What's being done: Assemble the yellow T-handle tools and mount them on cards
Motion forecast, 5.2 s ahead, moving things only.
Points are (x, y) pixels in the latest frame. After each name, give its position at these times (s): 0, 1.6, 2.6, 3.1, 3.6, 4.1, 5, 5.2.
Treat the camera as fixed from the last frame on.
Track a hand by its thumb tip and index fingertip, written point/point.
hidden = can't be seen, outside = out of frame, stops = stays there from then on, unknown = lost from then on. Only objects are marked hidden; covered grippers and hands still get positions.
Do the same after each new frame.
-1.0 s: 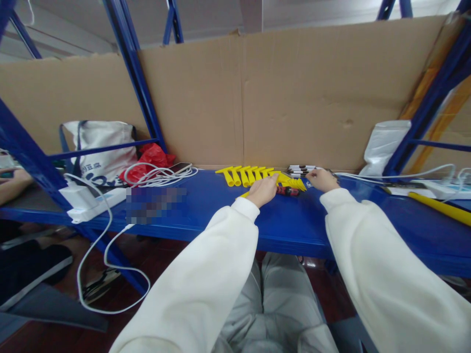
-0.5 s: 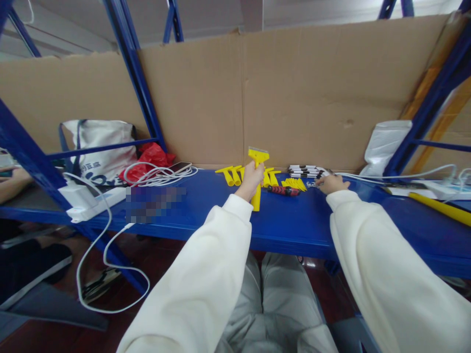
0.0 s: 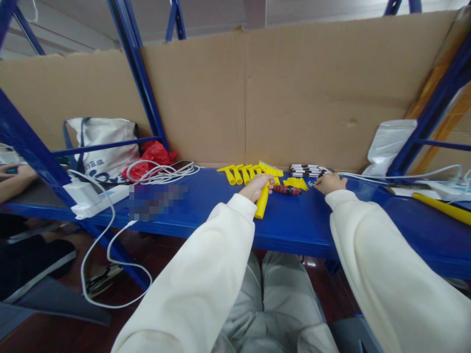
red and black screwdriver: (283, 189) (283, 189) (283, 189) (283, 189) (283, 189) (286, 189) (305, 172) (310, 166)
right hand: (316, 184)/(314, 186) (281, 181)/(286, 180) (283, 179)/(287, 179) (284, 175)/(284, 172) (283, 175)/(287, 171) (287, 194)/(293, 192) (315, 149)/(319, 161) (332, 143)/(327, 155)

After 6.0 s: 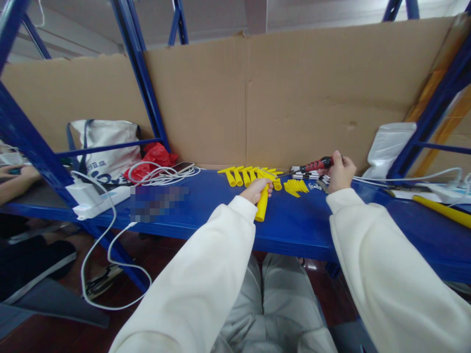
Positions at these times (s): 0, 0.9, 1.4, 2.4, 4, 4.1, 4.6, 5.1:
right hand: (336, 146)/(327, 154) (327, 145)/(323, 151) (323, 146)/(332, 156) (327, 144)/(326, 155) (322, 148)/(329, 159) stops

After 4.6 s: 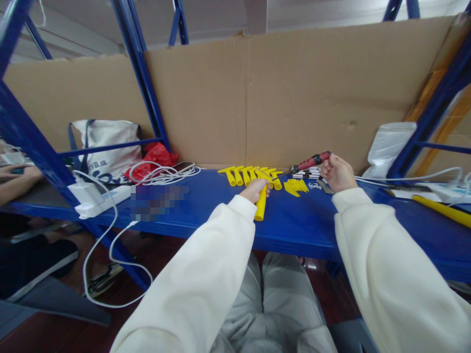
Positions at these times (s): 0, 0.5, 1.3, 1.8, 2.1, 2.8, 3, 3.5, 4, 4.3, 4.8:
red and black screwdriver: (306, 164) (306, 164) (305, 165) (306, 166) (312, 169) (290, 191) (287, 192) stops
left hand: (269, 184)/(270, 180) (268, 184)/(268, 180) (269, 185)/(268, 181) (269, 185)/(269, 180) (270, 183)/(270, 179) (270, 181)/(270, 177) (270, 181)/(271, 178) (273, 186)/(274, 168) (272, 191)/(283, 176) stops

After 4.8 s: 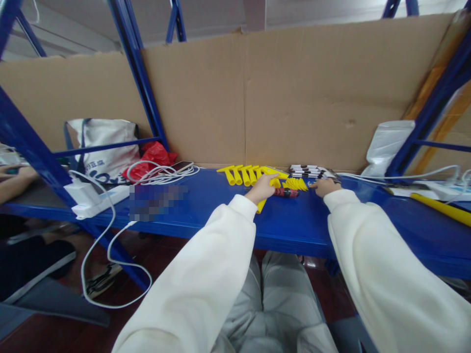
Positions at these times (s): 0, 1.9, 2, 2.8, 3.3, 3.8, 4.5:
left hand: (271, 190)/(278, 174) (271, 190)/(280, 176) (271, 190)/(280, 175) (273, 191)/(284, 177) (276, 191)/(289, 179) (276, 191)/(289, 178) (273, 189)/(286, 176)
right hand: (316, 188)/(306, 187) (312, 188)/(311, 189) (312, 188)/(310, 189) (307, 179)/(303, 182) (289, 177)/(286, 179) (291, 179)/(283, 180) (290, 173)/(291, 179)

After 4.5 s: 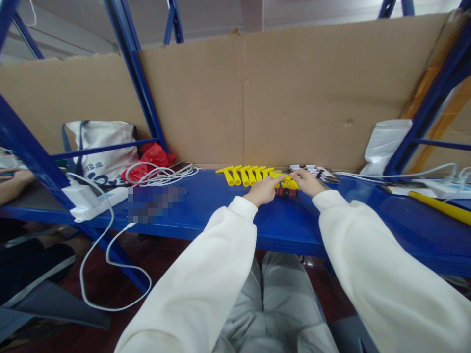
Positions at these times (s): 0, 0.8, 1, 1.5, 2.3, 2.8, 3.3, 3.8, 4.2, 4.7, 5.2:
left hand: (272, 189)/(284, 176) (272, 181)/(278, 160) (272, 177)/(263, 161) (276, 184)/(272, 168) (277, 187)/(276, 171) (282, 191)/(282, 174) (284, 194)/(286, 176) (285, 194)/(287, 176) (286, 195)/(289, 177) (286, 192)/(287, 173) (272, 180)/(265, 167)
right hand: (289, 173)/(290, 179) (296, 174)/(297, 176) (313, 187)/(311, 183) (318, 187)/(315, 188) (315, 187)/(312, 189) (295, 173)/(292, 175) (287, 176)/(287, 178) (283, 176)/(287, 175) (284, 177)/(288, 176) (283, 174)/(288, 176) (284, 198)/(290, 196)

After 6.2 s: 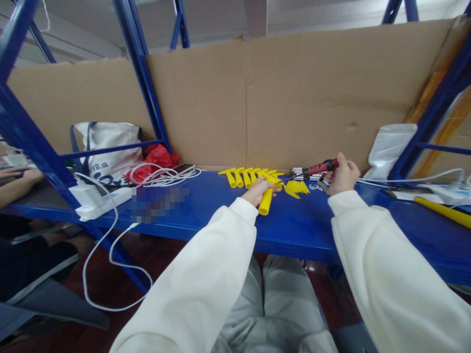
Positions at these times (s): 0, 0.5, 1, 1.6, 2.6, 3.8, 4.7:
yellow T-handle scraper: (268, 193) (271, 195) (272, 195) (268, 193) (259, 186) stops
red and black screwdriver: (314, 170) (316, 168) (316, 168) (313, 164) (297, 164) stops
left hand: (275, 187)/(274, 176) (280, 191)/(280, 180) (280, 192)/(278, 180) (277, 189)/(274, 174) (265, 182)/(260, 165) stops
right hand: (337, 153)/(341, 163) (341, 156)/(345, 163) (341, 154)/(344, 163) (339, 145)/(338, 154) (318, 152)/(319, 158) (315, 153)/(318, 162) (317, 150)/(318, 162)

